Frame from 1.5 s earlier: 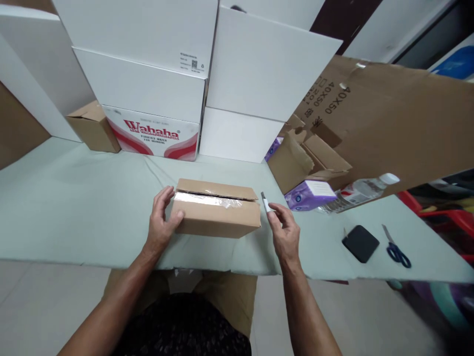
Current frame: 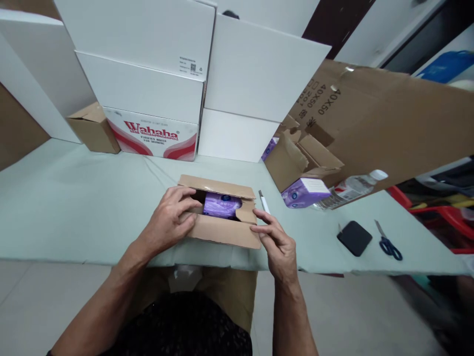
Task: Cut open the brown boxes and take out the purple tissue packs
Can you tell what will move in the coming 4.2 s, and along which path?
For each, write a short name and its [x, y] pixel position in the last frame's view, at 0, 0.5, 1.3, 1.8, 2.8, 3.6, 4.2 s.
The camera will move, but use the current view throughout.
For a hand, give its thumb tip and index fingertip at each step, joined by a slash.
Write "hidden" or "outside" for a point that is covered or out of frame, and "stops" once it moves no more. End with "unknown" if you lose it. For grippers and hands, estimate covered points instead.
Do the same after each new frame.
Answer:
brown taped cardboard box: [217, 212] [218, 213] [215, 206] [215, 205] [213, 205] [199, 207] [199, 207]
purple tissue pack: [221, 206] [221, 206] [221, 206] [221, 206] [216, 204] [239, 202] [243, 238]
left hand: [192, 211]/[201, 208] [191, 221]/[203, 220] [182, 209]/[179, 195] [179, 213]/[175, 191] [185, 218]/[184, 202] [200, 228]/[187, 174] [221, 263]/[194, 161]
right hand: [260, 230]/[251, 231] [238, 210]/[234, 198] [264, 195]/[258, 177] [262, 202]/[257, 193] [228, 213]/[213, 192] [258, 180]/[235, 168] [286, 162]/[240, 169]

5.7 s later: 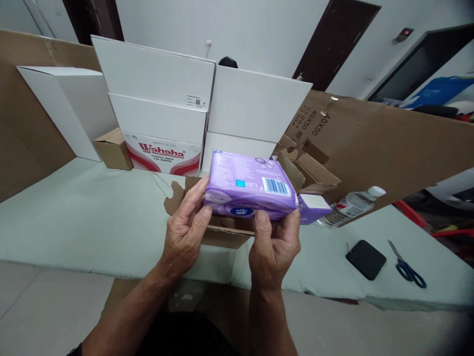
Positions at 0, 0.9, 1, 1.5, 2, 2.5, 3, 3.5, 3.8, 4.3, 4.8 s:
brown taped cardboard box: [218, 220] [218, 220] [218, 220] [219, 214] [352, 241] [375, 266] [359, 247] [339, 222] [330, 212] [311, 193] [313, 194]
purple tissue pack: [250, 186] [214, 204] [197, 204] [148, 189] [162, 206] [212, 235] [220, 235] [220, 233] [222, 231] [225, 232] [225, 239]
purple tissue pack: [313, 208] [313, 208] [313, 208] [313, 208] [313, 208] [313, 208] [313, 208] [296, 192] [291, 186] [279, 175] [278, 176]
open brown cardboard box: [305, 170] [305, 170] [305, 170] [305, 170] [305, 170] [305, 170] [305, 170] [295, 166] [295, 163] [291, 152] [290, 152]
left hand: [210, 207]/[209, 177] [174, 196]/[183, 189] [166, 196]/[170, 183] [112, 191]/[110, 167] [141, 205]/[143, 187] [198, 228]/[198, 215] [206, 228]/[205, 216] [208, 226]/[206, 216] [210, 224]/[206, 215] [213, 223]/[209, 216] [212, 228]/[208, 220]
right hand: [262, 209]/[279, 185] [228, 244]/[261, 207] [240, 248]/[258, 216] [248, 239]/[241, 230] [388, 305]/[380, 304] [382, 303]/[378, 309] [364, 277]/[360, 281] [345, 247]/[343, 257] [335, 234]/[333, 242] [313, 209]/[310, 211] [313, 208]/[309, 210]

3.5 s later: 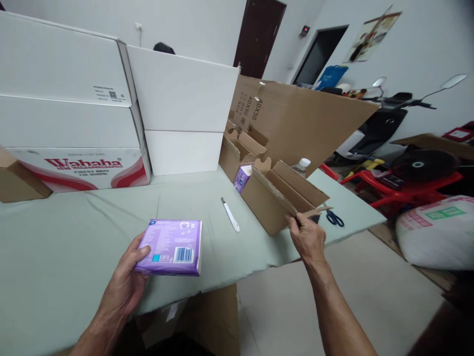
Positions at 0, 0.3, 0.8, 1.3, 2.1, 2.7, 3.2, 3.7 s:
brown taped cardboard box: [281, 196] [274, 188] [258, 174] stops
purple tissue pack: [170, 247] [172, 243] [176, 243] [177, 252] [223, 290] [276, 211] [273, 207] [271, 203]
purple tissue pack: [242, 178] [239, 173] [229, 163] stops
open brown cardboard box: [238, 152] [239, 149] [236, 139] stops
left hand: [152, 244]/[154, 229] [155, 242]/[155, 229] [159, 239]/[160, 228] [159, 245]/[161, 232] [213, 284]/[211, 248] [182, 270]/[182, 262] [189, 271]/[188, 262] [172, 266]/[175, 255]
right hand: [289, 216]/[289, 224] [280, 207]/[281, 214] [262, 188]/[261, 190] [262, 188]/[260, 189] [229, 298]/[214, 245] [283, 214]/[284, 205] unknown

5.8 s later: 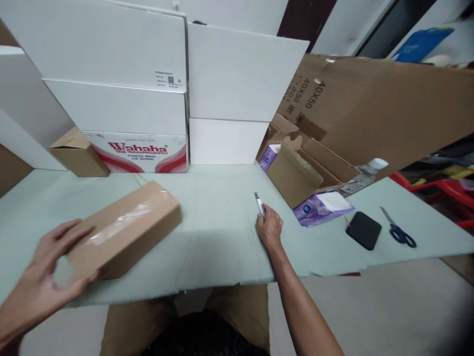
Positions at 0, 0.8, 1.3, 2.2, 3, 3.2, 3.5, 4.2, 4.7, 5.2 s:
white utility knife: [261, 207] [255, 207] [246, 203] [237, 197] [236, 196] [236, 196] [236, 196] [264, 197] [211, 215] [198, 214]
right hand: [261, 215]/[261, 204] [259, 213]/[255, 209] [247, 213]/[242, 209] [241, 221]/[239, 214] [241, 222]/[239, 215] [241, 221]/[239, 214] [241, 221]/[238, 215] [262, 204]/[257, 201] [224, 216]/[223, 220] [213, 215]/[216, 217]

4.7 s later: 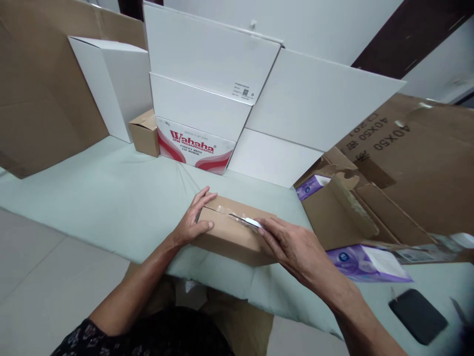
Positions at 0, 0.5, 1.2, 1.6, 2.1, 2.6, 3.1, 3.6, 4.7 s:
white utility knife: [250, 222] [236, 217] [242, 221] [252, 225] [257, 226] [257, 228] [259, 224] [269, 231] [310, 247]
brown taped cardboard box: [236, 230] [233, 230] [236, 231] [242, 232] [243, 234] [249, 236] [252, 235] [250, 236] [253, 237]
left hand: [214, 223]/[216, 195] [211, 225]/[216, 198] [208, 226]/[215, 203] [207, 227]/[217, 206] [222, 232]/[224, 208] [235, 254]/[237, 216] [235, 258]/[239, 216] [232, 255]/[236, 216] [232, 255]/[237, 217]
right hand: [260, 228]/[255, 231] [246, 223]/[247, 226] [263, 226]/[256, 230] [278, 232]/[268, 237] [282, 233]/[271, 235] [284, 234]/[272, 235] [285, 231]/[272, 232] [292, 237]/[284, 242] [326, 250]/[316, 252]

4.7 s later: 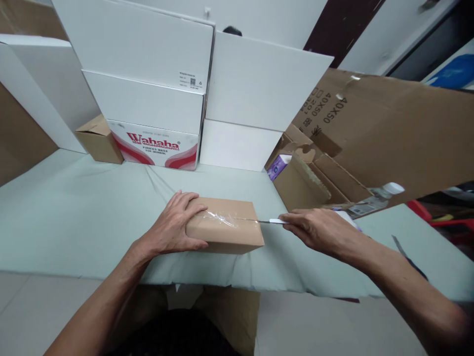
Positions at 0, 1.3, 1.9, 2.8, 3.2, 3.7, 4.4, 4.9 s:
white utility knife: [276, 222] [272, 243] stops
brown taped cardboard box: [224, 224] [215, 233] [215, 221] [220, 220] [221, 215] [219, 222] [215, 224] [215, 229]
left hand: [206, 247]/[207, 209] [174, 239]/[171, 241] [179, 243]/[175, 246] [162, 246]/[175, 247] [179, 224]/[188, 224] [191, 244]/[203, 246] [187, 251]/[183, 226] [190, 247]/[184, 224]
right hand: [286, 222]/[281, 225] [259, 272]/[251, 252] [235, 217]/[237, 193] [261, 202]/[256, 194] [263, 207]/[258, 198] [249, 226]/[245, 213] [231, 229]/[218, 205] [239, 212]/[238, 182]

